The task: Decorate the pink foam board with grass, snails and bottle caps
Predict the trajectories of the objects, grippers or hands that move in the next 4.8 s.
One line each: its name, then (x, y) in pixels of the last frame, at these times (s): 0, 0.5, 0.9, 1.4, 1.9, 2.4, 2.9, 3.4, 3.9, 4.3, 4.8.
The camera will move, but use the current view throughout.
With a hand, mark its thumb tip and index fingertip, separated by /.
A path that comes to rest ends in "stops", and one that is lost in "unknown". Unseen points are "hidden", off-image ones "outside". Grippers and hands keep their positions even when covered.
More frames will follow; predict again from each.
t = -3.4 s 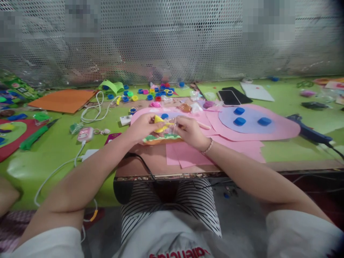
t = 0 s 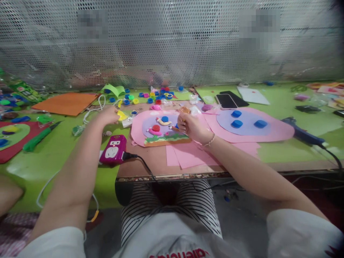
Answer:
yellow clay in clear plastic wrap: (122, 115) (124, 113) (123, 118) (121, 127) stops
small piece of yellow clay: hidden (174, 123) (174, 123) (173, 126) (171, 130) (168, 134) (168, 133) (169, 133) (169, 135) (171, 144) hidden
left hand: (120, 119)/(119, 118) (122, 116)/(122, 112) (124, 119)/(122, 116) (175, 136)/(174, 135) (173, 131)/(171, 132) (174, 130)/(170, 132) (172, 131)/(169, 133) (173, 131)/(170, 134) (173, 132)/(170, 135) (176, 140)/(174, 144) (184, 162)/(186, 165)
right hand: (178, 114)/(184, 121) (172, 123)/(174, 123) (174, 119)/(171, 120) (169, 136)/(166, 134) (170, 132)/(168, 130) (170, 130)/(170, 131) (181, 113)/(181, 119) (181, 111)/(180, 117) (179, 115)/(179, 121) (175, 119)/(176, 119) (167, 129)/(166, 130)

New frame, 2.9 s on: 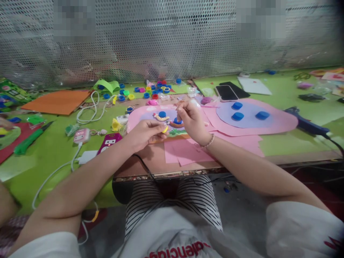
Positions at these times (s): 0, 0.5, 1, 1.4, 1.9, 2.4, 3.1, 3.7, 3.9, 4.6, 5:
small piece of yellow clay: (166, 130) (166, 130) (166, 131) (169, 140) hidden hidden hidden hidden hidden hidden hidden
left hand: (170, 127)/(167, 129) (170, 127)/(167, 130) (170, 128)/(167, 131) (174, 136)/(172, 140) (183, 159)/(185, 162) (182, 156)/(184, 159) (181, 154)/(182, 157) stops
right hand: (178, 107)/(178, 114) (178, 105)/(177, 112) (176, 110)/(177, 115) (172, 114)/(173, 114) (165, 125)/(163, 126) (163, 129)/(162, 130) (170, 118)/(165, 131) (169, 118)/(166, 132) (169, 119)/(166, 132) (170, 121)/(169, 131) (169, 123)/(168, 133)

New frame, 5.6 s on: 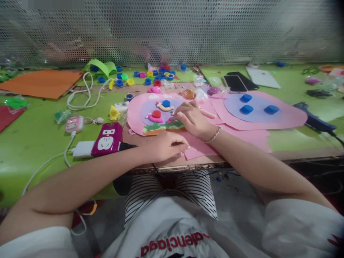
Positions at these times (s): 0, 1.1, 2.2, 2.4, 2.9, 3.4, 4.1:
left hand: (189, 146)/(188, 151) (188, 147)/(188, 151) (188, 146)/(186, 150) (187, 145)/(186, 146) (171, 112)/(168, 109) (177, 122)/(177, 126) (174, 127)/(179, 133)
right hand: (178, 111)/(173, 124) (177, 113)/(172, 123) (173, 113)/(173, 118) (173, 110)/(177, 115) (180, 106)/(174, 103) (177, 125)/(173, 125) (170, 139)/(176, 136)

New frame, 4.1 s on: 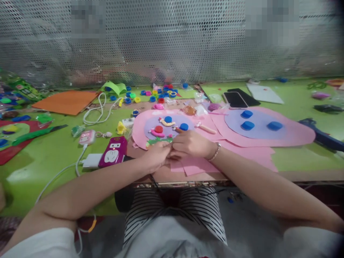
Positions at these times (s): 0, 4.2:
left hand: (175, 141)/(179, 147) (157, 153)/(179, 142)
right hand: (170, 153)/(177, 150) (156, 163)/(155, 130)

